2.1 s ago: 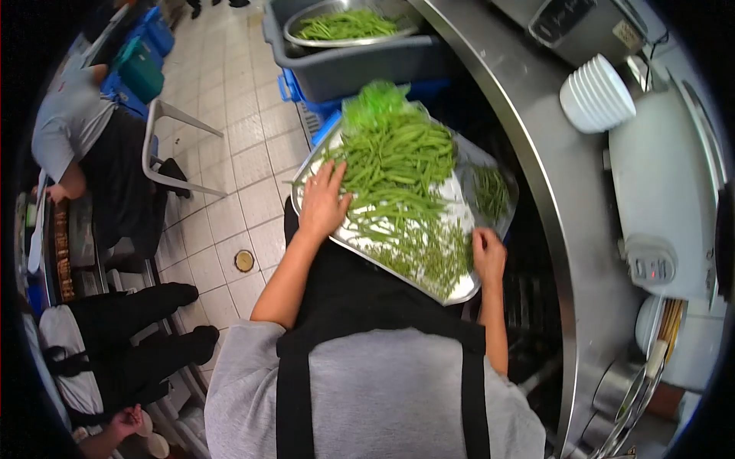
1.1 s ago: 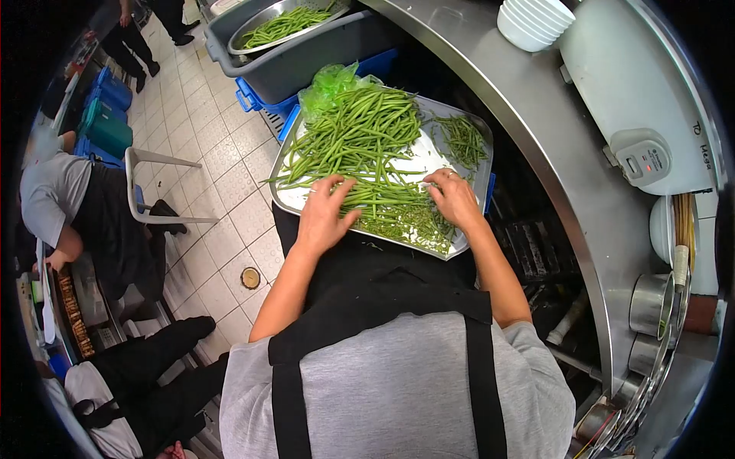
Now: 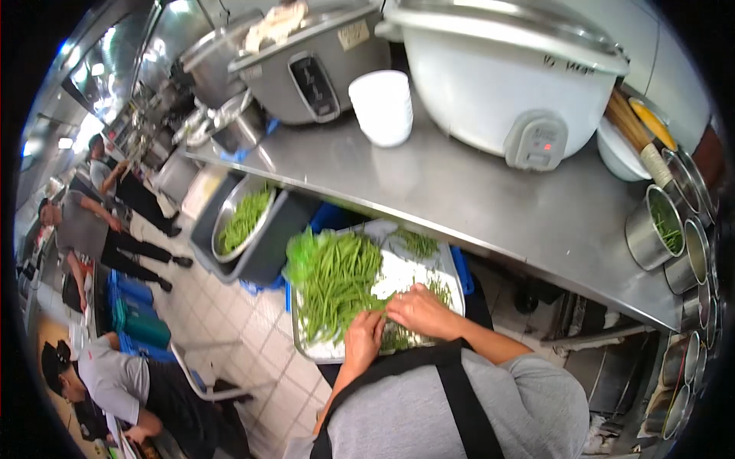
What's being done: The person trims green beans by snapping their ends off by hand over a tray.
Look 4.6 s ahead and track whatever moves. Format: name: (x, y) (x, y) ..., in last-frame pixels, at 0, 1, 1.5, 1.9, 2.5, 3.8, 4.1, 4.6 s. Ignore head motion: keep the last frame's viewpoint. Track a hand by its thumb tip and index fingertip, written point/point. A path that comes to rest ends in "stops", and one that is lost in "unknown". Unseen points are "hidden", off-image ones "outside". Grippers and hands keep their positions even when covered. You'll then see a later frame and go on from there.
bunch of green beans: (380, 310) (371, 303) (371, 309) (370, 310) (377, 308) (352, 314) (358, 323) (369, 321)
left hand: (383, 322)/(382, 312) (373, 316)/(377, 321) (353, 304)/(364, 305) (356, 307)/(367, 305) (370, 320)/(372, 311) (357, 311)/(361, 309) (367, 321)/(366, 319) (374, 326)/(371, 323)
right hand: (393, 315)/(396, 313) (383, 290)/(385, 292) (388, 314)/(384, 312) (385, 313)/(384, 313) (385, 286)/(384, 291) (386, 313)/(382, 308) (389, 309)/(383, 307) (385, 316)/(379, 313)

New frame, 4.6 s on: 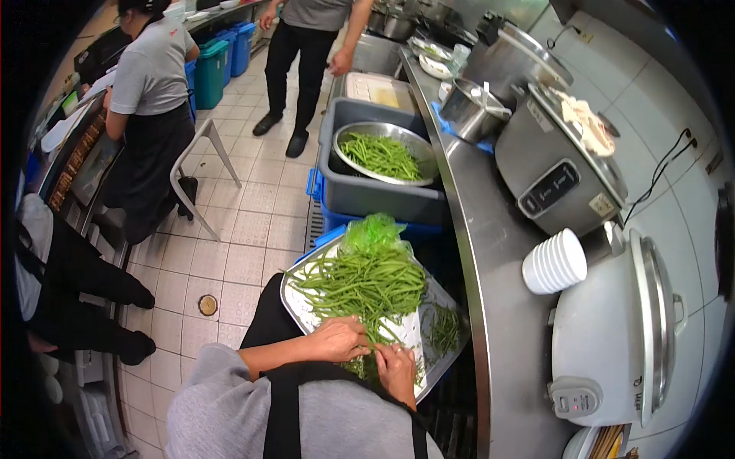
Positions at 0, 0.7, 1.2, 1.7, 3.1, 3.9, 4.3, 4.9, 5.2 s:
bunch of green beans: (367, 342) (362, 327) (368, 327) (353, 324) (360, 332) (336, 308) (343, 315) (332, 308) (356, 336)
left hand: (368, 351)/(366, 345) (374, 327)/(377, 333) (377, 327)/(380, 332) (364, 321)/(364, 328) (372, 335)/(372, 337) (347, 303)/(348, 310) (353, 312)/(357, 317) (345, 311)/(346, 315) (359, 341)/(361, 334)
right hand: (379, 354)/(379, 347) (393, 356)/(390, 348) (387, 356)/(385, 353) (386, 363)/(388, 359) (370, 357)/(369, 354) (366, 338)/(367, 335) (362, 336)/(357, 337) (367, 338)/(371, 337) (374, 341)/(376, 340)

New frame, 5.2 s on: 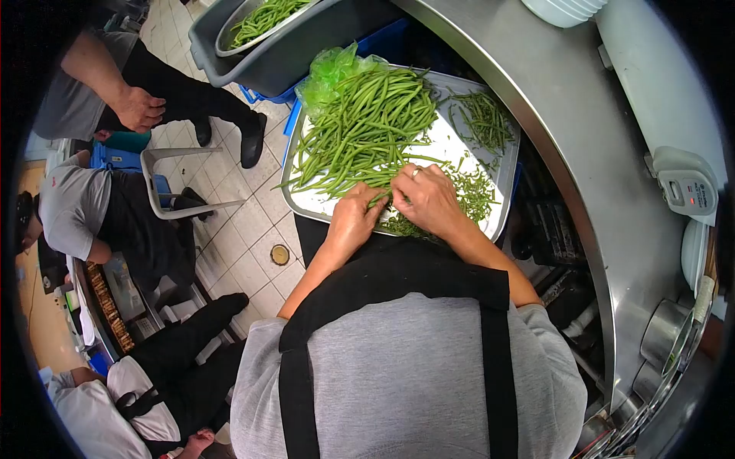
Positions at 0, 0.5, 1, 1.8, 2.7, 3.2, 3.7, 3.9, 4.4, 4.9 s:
bunch of green beans: (377, 197) (344, 185) (336, 196) (385, 200) (352, 196) (375, 208) (395, 218) (398, 217) (411, 230) (344, 199)
left hand: (386, 200)/(385, 190) (362, 174)/(370, 175) (353, 182)/(361, 177) (400, 200)/(397, 196) (368, 188)/(379, 186) (361, 189)/(360, 175) (401, 224)/(391, 213) (399, 232)/(387, 224) (414, 235)/(408, 226) (357, 190)/(368, 188)
right hand: (400, 190)/(401, 187) (399, 203)/(394, 204) (414, 174)/(408, 180) (427, 170)/(428, 167) (429, 179)/(428, 180) (425, 198)/(422, 190) (411, 225)/(409, 219) (424, 221)/(421, 215) (436, 211)/(433, 208) (417, 216)/(411, 206)

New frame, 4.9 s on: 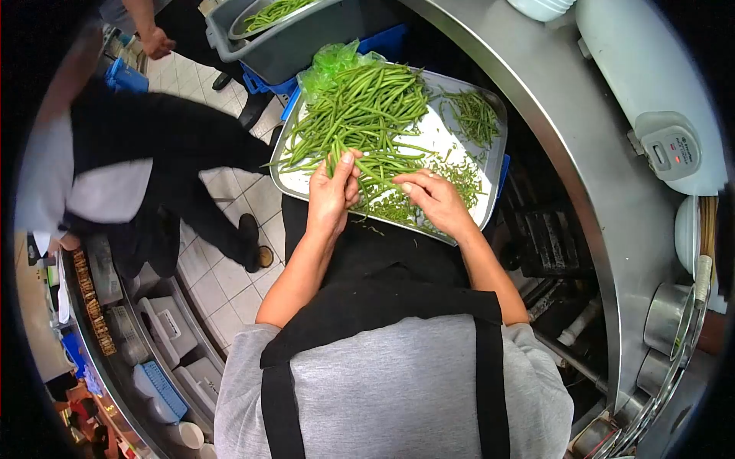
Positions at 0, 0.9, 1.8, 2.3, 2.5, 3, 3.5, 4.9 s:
bunch of green beans: (333, 163) (272, 185) (349, 187) (329, 180) (322, 175) (332, 177) (322, 180) (341, 171)
left hand: (347, 153)/(358, 155) (262, 161)/(269, 161) (368, 187)/(372, 192) (349, 171)/(355, 173) (342, 167)/(348, 168) (350, 169)/(356, 169) (332, 159)/(336, 163) (357, 168)/(359, 168)
right hand: (405, 188)/(399, 181) (369, 207)/(371, 199) (406, 170)/(408, 170) (380, 191)/(377, 192) (403, 164)/(400, 165) (380, 192)/(376, 190) (388, 184)/(399, 185) (390, 175)/(390, 176)

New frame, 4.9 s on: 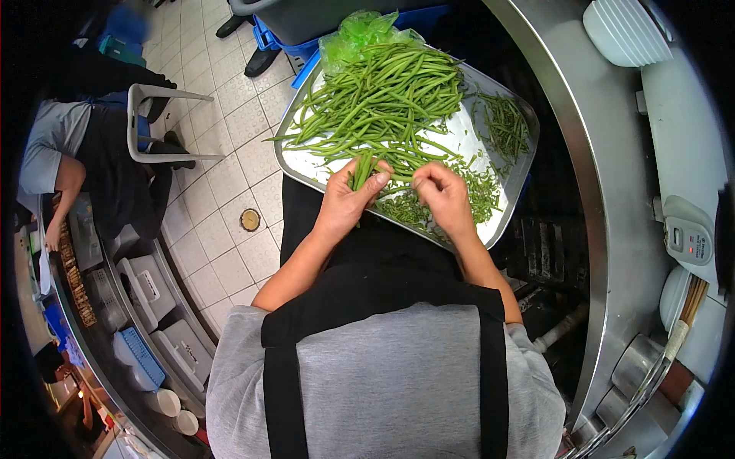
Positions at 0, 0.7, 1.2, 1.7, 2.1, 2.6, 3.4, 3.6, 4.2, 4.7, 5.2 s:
bunch of green beans: (363, 171) (378, 176) (336, 166) (333, 179) (326, 172) (384, 191) (368, 180) (356, 177) (309, 183) (333, 197) (369, 218)
left hand: (382, 171)/(383, 170) (385, 183)/(385, 170) (356, 155)/(364, 155) (352, 167)/(359, 162) (342, 163)/(346, 176) (385, 208)/(374, 197) (385, 203)/(377, 193) (375, 210)/(371, 200) (325, 185)/(331, 187) (351, 194)/(363, 192) (390, 239)/(394, 217)
right hand: (415, 182)/(414, 182) (403, 180)/(405, 175) (403, 183)/(397, 172) (425, 167)/(417, 172) (395, 212)/(398, 204) (411, 198)/(412, 191) (399, 180)/(395, 164) (377, 168)/(381, 147) (359, 204)/(350, 189) (406, 205)/(393, 211) (411, 181)/(401, 194)

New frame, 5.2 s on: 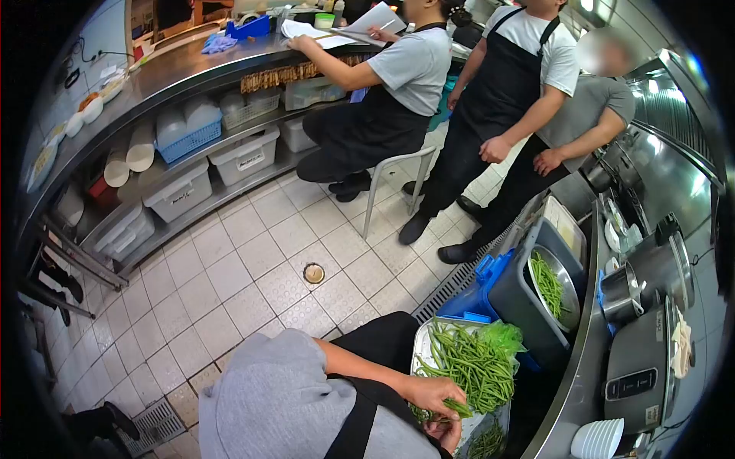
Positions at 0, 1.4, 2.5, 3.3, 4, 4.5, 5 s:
bunch of green beans: (456, 406) (458, 386) hidden hidden hidden hidden hidden
left hand: (455, 420)/(459, 416) (469, 390)/(466, 396) (455, 293)/(456, 276) (287, 344)/(282, 348) stops
right hand: (454, 413)/(442, 412) (453, 433)/(446, 433) (454, 446)/(462, 442) (572, 350)/(581, 330) (574, 349)/(579, 333) (572, 361)/(575, 345) (575, 353)/(574, 348)

